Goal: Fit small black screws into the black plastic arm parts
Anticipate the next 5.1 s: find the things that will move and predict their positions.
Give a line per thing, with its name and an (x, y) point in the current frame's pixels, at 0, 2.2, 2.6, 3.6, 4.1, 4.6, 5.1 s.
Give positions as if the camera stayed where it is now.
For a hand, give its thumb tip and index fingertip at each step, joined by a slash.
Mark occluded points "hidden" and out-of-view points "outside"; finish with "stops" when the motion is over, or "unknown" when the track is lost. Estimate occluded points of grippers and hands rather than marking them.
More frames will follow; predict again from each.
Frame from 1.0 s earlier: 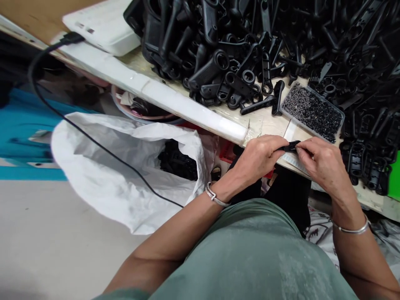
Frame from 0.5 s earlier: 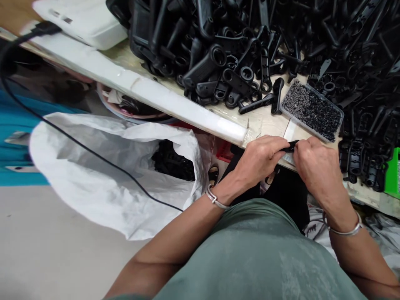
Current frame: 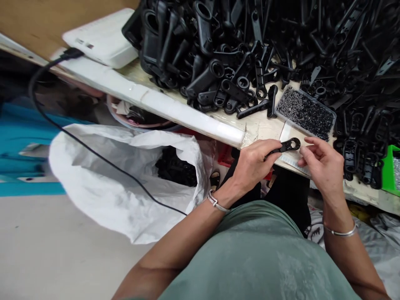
black plastic arm part: (253, 109) (261, 105) (284, 137) (284, 141) stops
left hand: (278, 151)/(283, 147) (251, 107)/(252, 117) (274, 132)/(271, 141) (287, 111)/(288, 119) (287, 114)/(289, 122) (292, 109)/(294, 117) (302, 105)/(301, 112)

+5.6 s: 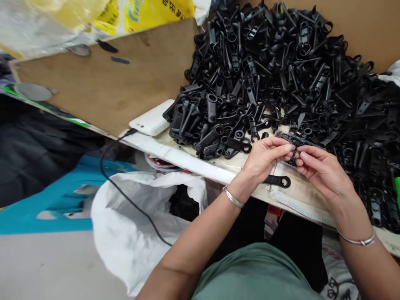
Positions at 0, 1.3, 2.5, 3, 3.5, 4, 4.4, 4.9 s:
black plastic arm part: (276, 180) (276, 180) (277, 182) (278, 184) (280, 189) stops
small black screw: (296, 151) (287, 156) (297, 185) (286, 182) (295, 184) (304, 186) (296, 186) (290, 185)
left hand: (297, 148)/(290, 147) (288, 158)/(286, 155) (272, 186)/(276, 186) (272, 187)/(276, 186) (275, 191)/(279, 190) stops
right hand: (298, 154)/(297, 150) (286, 158)/(290, 154) (299, 187)/(296, 187) (288, 184)/(285, 183) (288, 190)/(286, 193) (305, 188)/(302, 187) (298, 189)/(295, 189) (291, 188)/(289, 187)

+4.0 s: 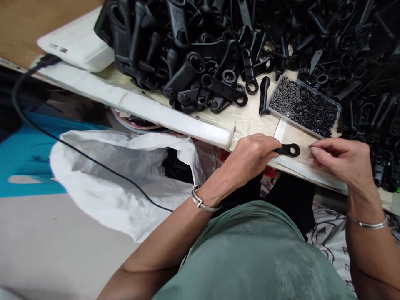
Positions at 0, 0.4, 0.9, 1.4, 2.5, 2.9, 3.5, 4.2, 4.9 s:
black plastic arm part: (283, 150) (284, 149) (283, 150) (284, 149) (285, 150) (283, 149) (299, 151) (398, 163) hidden
small black screw: (309, 148) (301, 148) (294, 147) (301, 150) hidden hidden hidden hidden hidden
left hand: (276, 152)/(279, 153) (277, 152)/(282, 152) (277, 153)/(282, 151) (278, 152)/(281, 153) (279, 153)/(283, 153) (277, 152)/(283, 152) (294, 162)/(302, 159) (268, 132)/(276, 122) (258, 103)/(251, 113)
right hand: (310, 150)/(307, 149) (304, 151)/(299, 151) (295, 150)/(292, 149) (304, 153)/(300, 155) (296, 151)/(299, 161) (296, 153)/(291, 159) (303, 154)/(310, 141) outside unknown

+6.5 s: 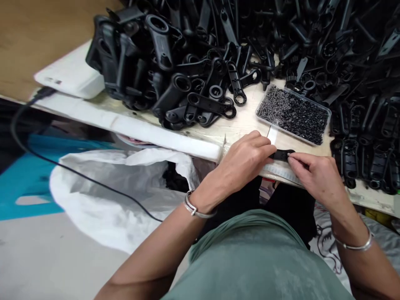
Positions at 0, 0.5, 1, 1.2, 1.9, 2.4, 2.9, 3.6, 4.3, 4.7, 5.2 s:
left hand: (270, 160)/(270, 157) (271, 159)/(272, 157) (271, 158)/(272, 156) (272, 158)/(273, 156) (272, 159)/(274, 156) (274, 160)/(274, 158) (276, 161)/(273, 162) (274, 119)/(273, 129) (280, 109)/(281, 117) (287, 114)/(289, 108) (283, 126)/(284, 116)
right hand: (291, 161)/(288, 167) (290, 159)/(287, 165) (294, 161)/(285, 161) (292, 159)/(286, 161) (305, 161)/(294, 158) (292, 158)/(284, 158) (292, 158)/(285, 156) (317, 135)/(311, 133) (307, 128)/(302, 130) stops

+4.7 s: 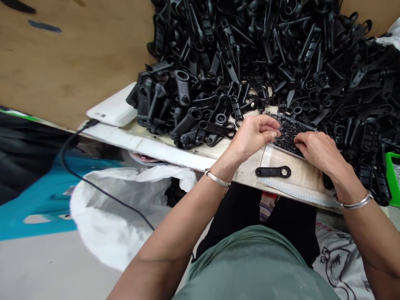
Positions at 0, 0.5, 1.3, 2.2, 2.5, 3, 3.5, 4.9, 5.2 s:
black plastic arm part: (273, 172) (273, 172) (273, 172) (273, 172) (273, 172) (273, 173) (272, 174) (280, 178) (284, 185)
small black screw: hidden hidden (287, 151) (283, 151) (292, 154) (283, 172) hidden hidden hidden
left hand: (277, 134)/(279, 129) (274, 144)/(274, 136) (288, 153)/(283, 142) (283, 153)/(283, 144) (279, 160)/(284, 141) (266, 176)/(273, 168) (266, 176)/(273, 169) (273, 184)/(278, 178) (285, 197)/(289, 182)
right hand: (299, 144)/(294, 146) (298, 143)/(296, 145) (289, 154)/(289, 149) (287, 156)/(280, 155) (297, 157)/(291, 159) (285, 176)/(284, 175) (284, 176)/(283, 182) (286, 177)/(294, 163) (293, 176)/(293, 161)

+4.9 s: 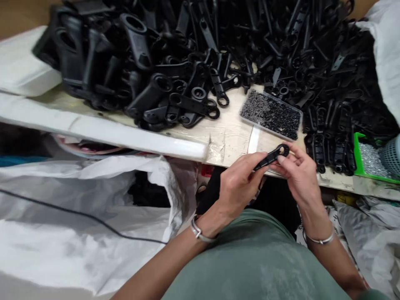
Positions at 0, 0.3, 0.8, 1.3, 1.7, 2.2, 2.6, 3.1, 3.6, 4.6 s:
black plastic arm part: (271, 157) (276, 163) (342, 141) hidden hidden hidden hidden hidden hidden hidden
black plastic arm part: (219, 88) (219, 88) (219, 88) (212, 63) (238, 117) (251, 144) (251, 144) (251, 144) (256, 143) (256, 146)
left hand: (264, 164)/(269, 157) (276, 175)/(280, 159) (216, 112)/(220, 113) (230, 91)/(229, 101) (248, 122)/(258, 126) unknown
right hand: (276, 156)/(282, 144) (283, 155)/(281, 141) (339, 142)/(339, 128) unknown

